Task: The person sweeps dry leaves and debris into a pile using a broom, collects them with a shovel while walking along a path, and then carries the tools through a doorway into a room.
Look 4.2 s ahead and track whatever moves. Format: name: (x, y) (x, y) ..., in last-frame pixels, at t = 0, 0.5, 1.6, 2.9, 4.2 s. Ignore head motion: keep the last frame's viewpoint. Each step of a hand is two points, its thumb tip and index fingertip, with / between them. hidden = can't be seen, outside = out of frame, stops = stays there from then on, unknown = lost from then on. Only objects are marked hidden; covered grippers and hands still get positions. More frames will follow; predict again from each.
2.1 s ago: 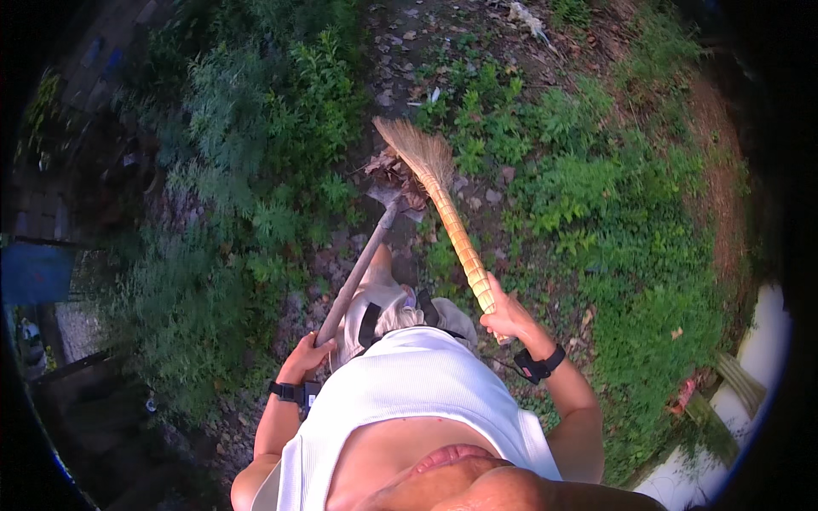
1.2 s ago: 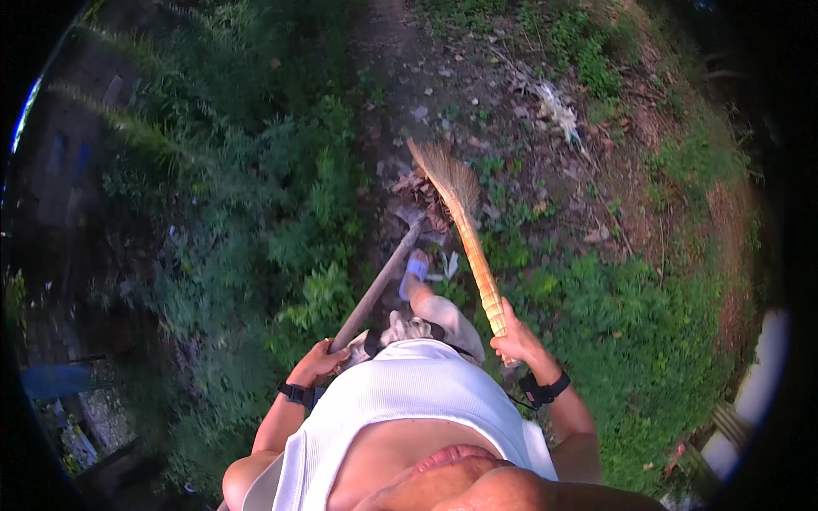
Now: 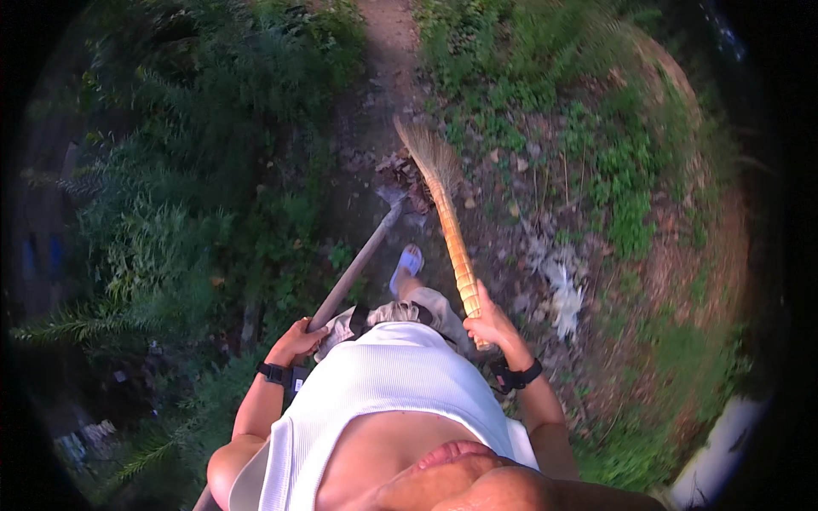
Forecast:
straw hand broom: (446, 211) (429, 45) outside outside outside
square shovel with wooden handle: (360, 259) (369, 90) outside outside outside
pile of dry leaves: (405, 176) (393, 30) outside outside hidden
left hand: (329, 329)/(323, 330) (343, 133)/(337, 142) outside outside outside
right hand: (468, 322)/(482, 281) (468, 97)/(469, 80) outside outside outside

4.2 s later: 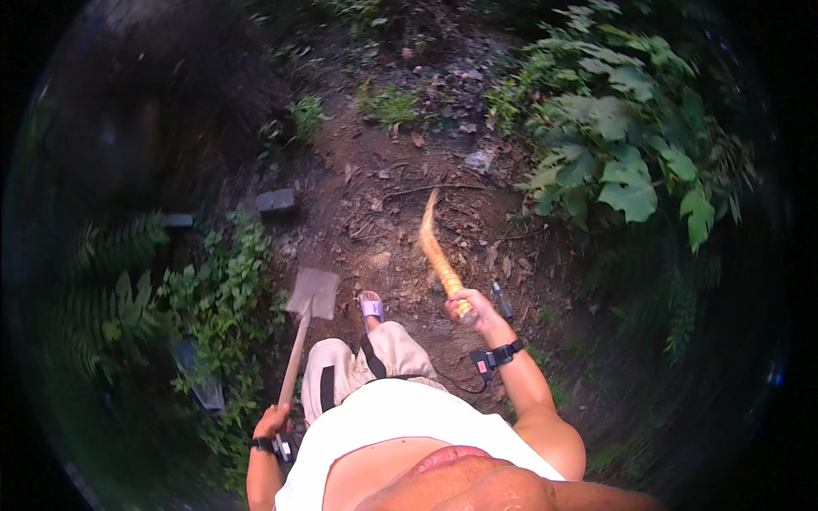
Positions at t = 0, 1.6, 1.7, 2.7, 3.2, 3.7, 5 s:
straw hand broom: (435, 253) outside outside outside outside outside hidden
square shovel with wooden handle: (299, 341) outside outside outside outside outside outside
left hand: (288, 403)/(286, 416) outside/(390, 510) outside outside outside outside outside
right hand: (452, 296)/(451, 295) outside outside outside outside outside unknown

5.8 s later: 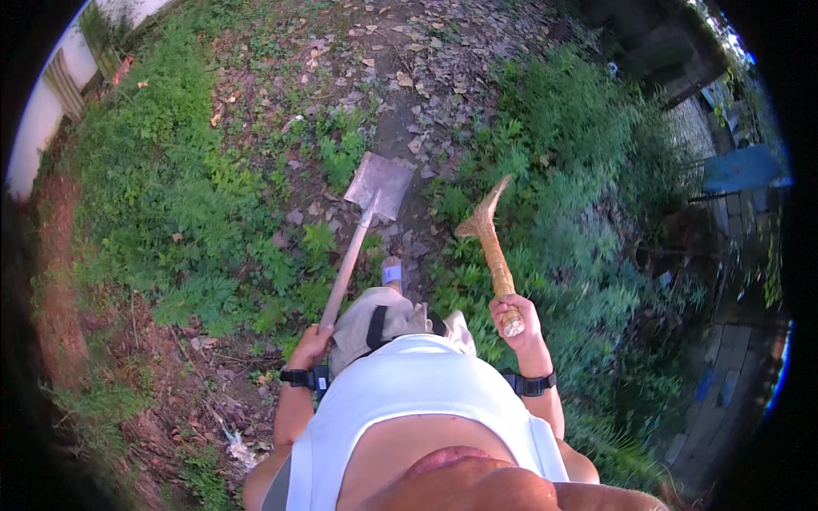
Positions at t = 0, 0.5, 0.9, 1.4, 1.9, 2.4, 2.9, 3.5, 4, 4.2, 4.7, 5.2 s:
straw hand broom: (492, 249) (482, 83) outside outside outside outside outside outside outside outside outside outside
square shovel with wooden handle: (353, 252) (362, 109) (358, 36) outside outside outside outside outside outside outside stops
left hand: (332, 325)/(331, 336) (330, 157)/(325, 169) (341, 58)/(339, 67) outside outside outside outside outside outside outside outside outside
right hand: (507, 297)/(501, 294) (494, 105)/(490, 108) (467, 6)/(463, 9) outside outside outside outside outside outside outside outside outside

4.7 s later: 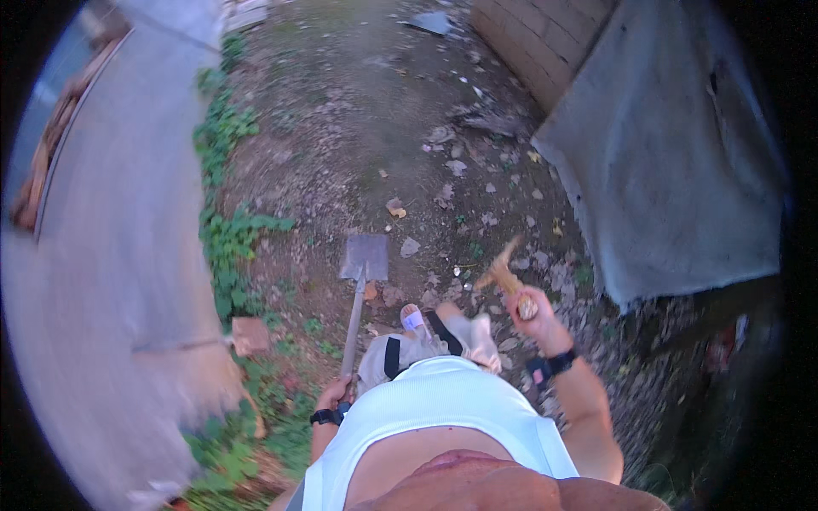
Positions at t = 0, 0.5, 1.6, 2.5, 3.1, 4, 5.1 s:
straw hand broom: (506, 277) (455, 97) outside outside outside outside outside
square shovel with wooden handle: (357, 307) (337, 154) (346, 19) outside outside outside outside
left hand: (349, 375)/(354, 386) (308, 189)/(305, 200) (332, 27)/(332, 30) outside outside outside outside
right hand: (517, 288)/(512, 289) (445, 113)/(448, 115) outside/(424, 1) outside outside outside outside

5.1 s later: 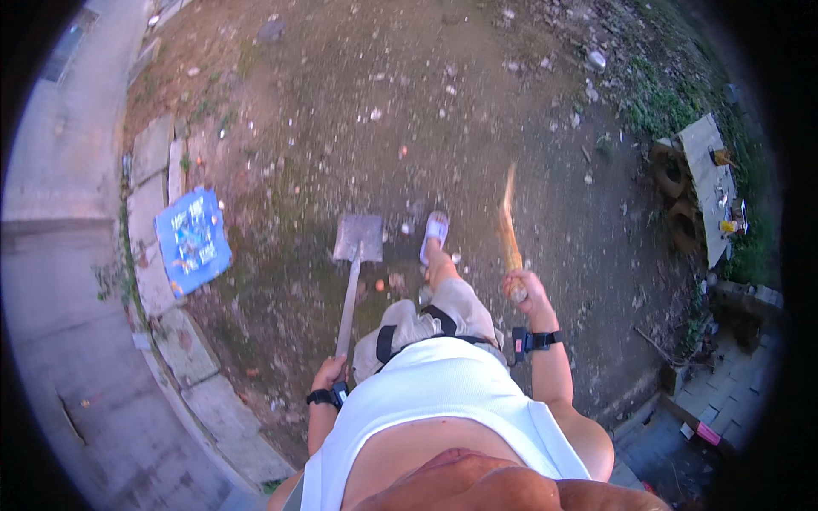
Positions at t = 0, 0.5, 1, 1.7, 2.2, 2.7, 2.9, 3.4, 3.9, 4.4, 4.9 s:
straw hand broom: (509, 239) (521, 95) outside outside outside outside outside outside outside outside outside
square shovel with wooden handle: (351, 287) (366, 132) (381, 7) outside outside outside outside outside outside outside outside
left hand: (346, 350)/(347, 362) (352, 185)/(353, 197) (363, 26)/(360, 30) outside outside outside outside outside outside outside outside
right hand: (511, 269)/(510, 271) (538, 104)/(533, 107) outside outside outside outside outside outside outside outside outside

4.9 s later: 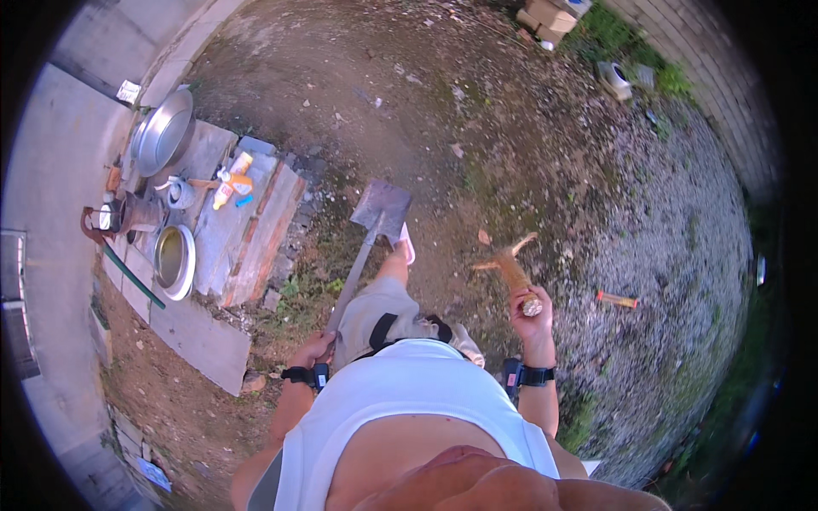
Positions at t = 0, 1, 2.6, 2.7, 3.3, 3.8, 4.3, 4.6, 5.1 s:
straw hand broom: (513, 272) outside outside outside outside outside outside stops
square shovel with wooden handle: (358, 264) (287, 38) outside outside outside outside outside stops
left hand: (333, 330)/(333, 340) (281, 62)/(281, 66) outside outside outside outside outside stops
right hand: (531, 284)/(521, 281) outside outside outside outside outside stops

